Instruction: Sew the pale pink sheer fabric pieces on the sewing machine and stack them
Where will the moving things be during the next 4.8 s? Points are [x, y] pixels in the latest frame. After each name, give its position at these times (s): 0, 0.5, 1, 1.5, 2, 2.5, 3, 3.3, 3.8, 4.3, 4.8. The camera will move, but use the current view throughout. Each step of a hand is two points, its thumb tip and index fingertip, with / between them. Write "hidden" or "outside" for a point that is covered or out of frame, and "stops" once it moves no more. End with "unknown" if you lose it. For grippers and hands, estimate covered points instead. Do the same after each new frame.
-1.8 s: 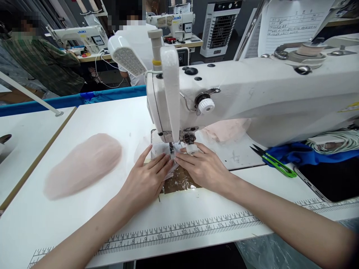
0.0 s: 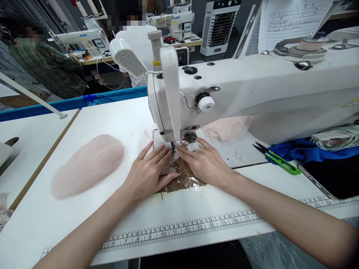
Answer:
pale pink sheer fabric piece: [171, 152] [172, 169] [176, 162] [177, 159] [178, 158] [177, 157] [177, 157] [177, 157] [176, 156] [176, 155] [175, 153]
left hand: [177, 172]/[175, 152] [163, 160]/[172, 155] [164, 163]/[178, 157] [165, 167]/[177, 156] [167, 167]/[178, 156] [169, 167]/[178, 154] [171, 167]/[176, 159] [170, 168]/[177, 159] [170, 165]/[177, 157] [173, 168]/[175, 159] [173, 162]/[174, 153]
right hand: [189, 156]/[177, 152] [182, 167]/[173, 165] [184, 159]/[183, 155] [187, 155]/[182, 151] [186, 156]/[181, 150] [186, 162]/[180, 156] [185, 161]/[180, 164] [186, 161]/[180, 165] [186, 159]/[181, 164] [181, 167]/[178, 164] [181, 163]/[176, 159]

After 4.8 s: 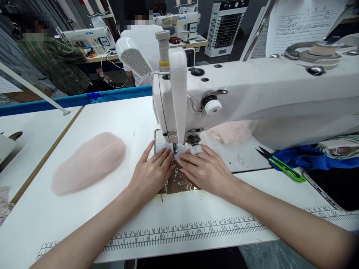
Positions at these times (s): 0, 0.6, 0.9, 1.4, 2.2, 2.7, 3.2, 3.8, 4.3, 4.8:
pale pink sheer fabric piece: [177, 154] [175, 154] [175, 152] [188, 184] [143, 231] [109, 238] [81, 154] [90, 160] [88, 164] [88, 164]
left hand: [174, 163]/[175, 154] [174, 159]/[173, 146] [173, 159]/[171, 144] [175, 177]/[179, 179] outside [107, 204]/[102, 208] [63, 127]/[73, 129] [76, 149]/[81, 139] [60, 173]/[71, 159] unknown
right hand: [182, 165]/[178, 161] [181, 160]/[179, 154] [184, 158]/[181, 154] [187, 185]/[177, 175] [162, 185]/[147, 195] [134, 216]/[129, 210] [96, 154]/[90, 129] [111, 160]/[107, 140] [145, 169]/[124, 155] [243, 139]/[228, 132]

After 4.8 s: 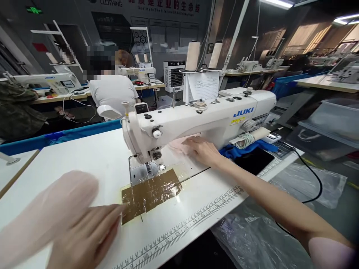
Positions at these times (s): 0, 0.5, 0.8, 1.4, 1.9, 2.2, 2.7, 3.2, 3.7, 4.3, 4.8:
pale pink sheer fabric piece: [182, 145] [172, 200] [190, 225] [154, 232] [157, 215] [157, 214] [156, 213] [156, 214] [157, 214] [156, 214] [154, 217]
right hand: [193, 149]/[184, 146] [173, 191]/[178, 196] [170, 198]/[183, 205] [153, 198]/[154, 197] [156, 185]/[154, 186] [156, 186]/[153, 185] [155, 186]/[155, 186] [156, 184]/[154, 188] [156, 187]/[154, 188] [156, 186]/[150, 188] [161, 193]/[158, 195]

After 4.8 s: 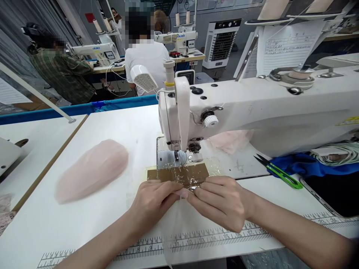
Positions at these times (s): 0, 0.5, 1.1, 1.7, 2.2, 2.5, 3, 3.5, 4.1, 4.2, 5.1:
pale pink sheer fabric piece: [181, 220] [189, 204] [189, 195] [190, 191] [190, 191] [189, 189] [182, 187] [182, 175] [182, 170] [182, 176] [182, 172]
left hand: [181, 190]/[182, 190] [176, 180]/[177, 171] [180, 180]/[185, 169] [180, 177]/[184, 165] [181, 177]/[184, 164] [180, 175]/[182, 163] [176, 195]/[176, 184] [172, 178]/[179, 172] [177, 173]/[171, 185] [178, 181]/[181, 182] [175, 179]/[183, 170]
right hand: [192, 195]/[188, 195] [183, 171]/[180, 174] [187, 170]/[183, 166] [186, 167]/[182, 161] [186, 166]/[183, 160] [186, 165]/[185, 163] [194, 200]/[195, 196] [190, 185]/[190, 179] [188, 171]/[186, 173] [188, 177]/[189, 182] [189, 171]/[186, 176]

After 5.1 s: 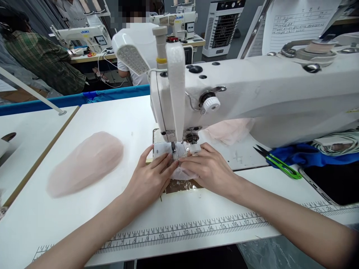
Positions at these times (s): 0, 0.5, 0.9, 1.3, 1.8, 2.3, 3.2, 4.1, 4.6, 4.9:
pale pink sheer fabric piece: [179, 164] [177, 161] [178, 155] [179, 154] [177, 161] [177, 161] [175, 155] [174, 153] [174, 151] [171, 150]
left hand: [171, 171]/[181, 162] [167, 165]/[176, 159] [169, 157]/[173, 159] [173, 154]/[172, 165] [173, 174]/[179, 170] [173, 174]/[180, 167] [172, 172]/[178, 163] [172, 165]/[176, 156] [172, 164]/[178, 153] [172, 164]/[170, 150]
right hand: [187, 163]/[183, 168] [185, 160]/[180, 162] [183, 154]/[181, 155] [182, 152]/[184, 158] [187, 166]/[182, 172] [188, 164]/[182, 170] [184, 162]/[178, 163] [183, 158]/[179, 158] [186, 155]/[180, 157] [188, 155]/[179, 155]

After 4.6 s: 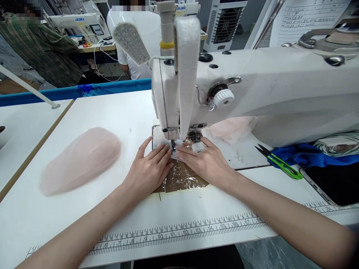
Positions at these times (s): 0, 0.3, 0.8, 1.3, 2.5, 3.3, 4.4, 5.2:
pale pink sheer fabric piece: [174, 149] [171, 148] [174, 167] [178, 168] [179, 166] [176, 168] [177, 163] [176, 157]
left hand: [171, 162]/[178, 152] [172, 162]/[170, 148] [166, 161]/[170, 159] [174, 168]/[176, 155] [178, 178]/[177, 155] [171, 171]/[177, 161] [169, 173]/[178, 162] [172, 171]/[176, 159]
right hand: [186, 154]/[180, 156] [189, 153]/[179, 153] [191, 159]/[179, 164] [184, 159]/[182, 158] [184, 160]/[180, 155] [188, 169]/[182, 174] [186, 167]/[179, 168] [185, 162]/[178, 162]

